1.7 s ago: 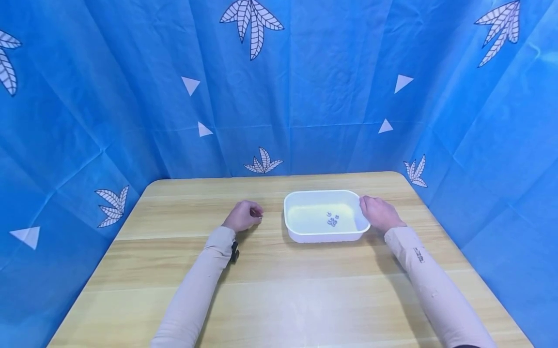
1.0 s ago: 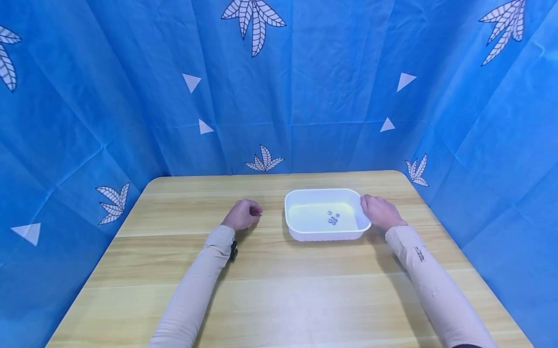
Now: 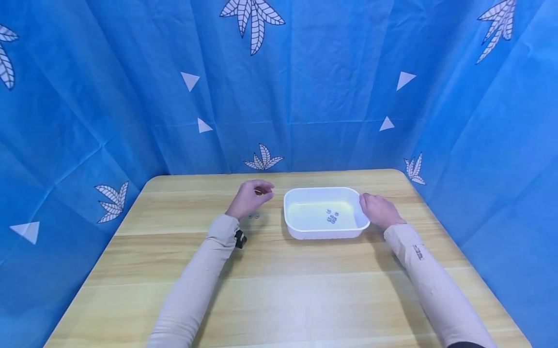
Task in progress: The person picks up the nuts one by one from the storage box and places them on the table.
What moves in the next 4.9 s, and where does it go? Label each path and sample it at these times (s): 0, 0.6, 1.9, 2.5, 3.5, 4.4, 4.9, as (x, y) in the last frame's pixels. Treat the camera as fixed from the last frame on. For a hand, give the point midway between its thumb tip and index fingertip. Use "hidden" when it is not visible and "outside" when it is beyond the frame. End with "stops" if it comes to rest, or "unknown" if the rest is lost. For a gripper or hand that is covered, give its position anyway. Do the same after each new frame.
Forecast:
left hand: (270, 192) (294, 195) (321, 212) (323, 216) (326, 220) stops

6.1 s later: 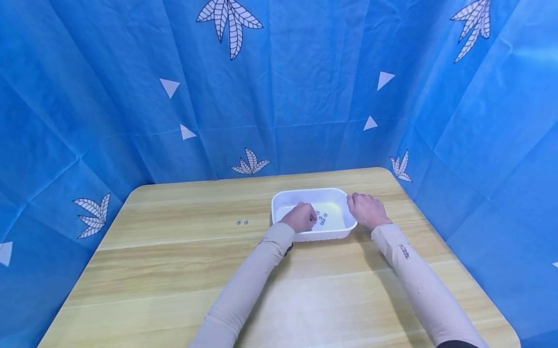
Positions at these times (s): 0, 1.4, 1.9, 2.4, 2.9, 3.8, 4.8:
small metal nut: (313, 220) (317, 217) (318, 212) (317, 212) (313, 209) (282, 201) (260, 204)
left hand: (312, 223) (315, 215) (315, 212) (314, 211) (310, 208) (277, 201) (256, 204)

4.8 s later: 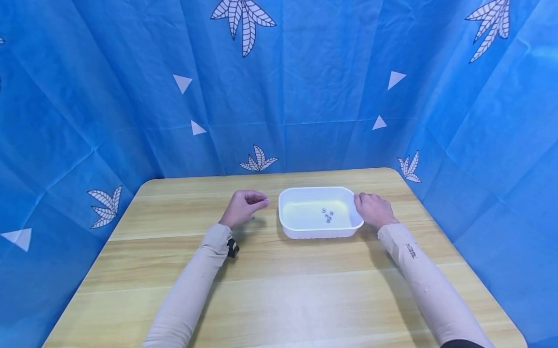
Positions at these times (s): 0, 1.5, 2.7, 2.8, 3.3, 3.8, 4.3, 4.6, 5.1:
small metal nut: (269, 201) (259, 216) stops
left hand: (264, 201) (256, 218) (253, 215) (253, 217) (256, 217) (255, 219) (257, 217) (254, 201) (269, 191)

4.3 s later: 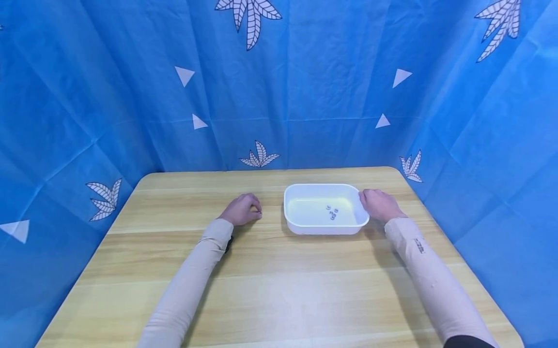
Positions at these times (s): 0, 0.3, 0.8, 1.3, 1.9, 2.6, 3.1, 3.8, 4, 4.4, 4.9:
left hand: (258, 214) (255, 198) (271, 188) (298, 193) (317, 202) (326, 211) (329, 214) (332, 221) (334, 221) (332, 222) (328, 223)

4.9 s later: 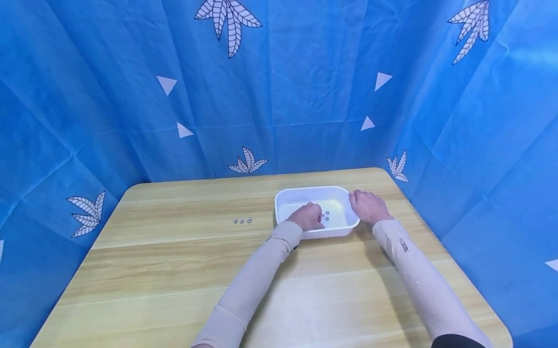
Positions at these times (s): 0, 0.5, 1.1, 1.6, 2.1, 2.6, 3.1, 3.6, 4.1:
left hand: (318, 226) (314, 223) (314, 225) (319, 220) (323, 217) (325, 215) (325, 215) (324, 213) (319, 209)

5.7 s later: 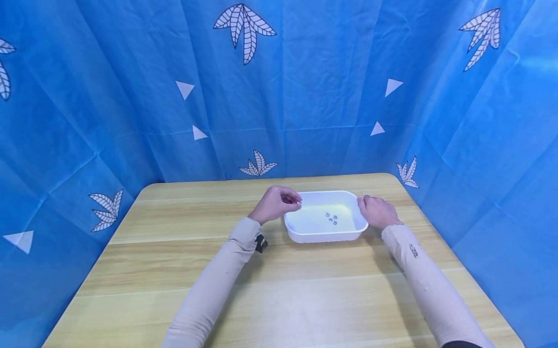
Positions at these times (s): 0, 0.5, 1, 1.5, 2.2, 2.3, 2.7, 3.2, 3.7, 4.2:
small metal nut: (299, 203) (289, 203) (278, 206) (272, 210) (267, 216) stops
left hand: (297, 205) (287, 204) (275, 206) (269, 211) (263, 217) (263, 218) (263, 220) (265, 221) (265, 221) (265, 203)

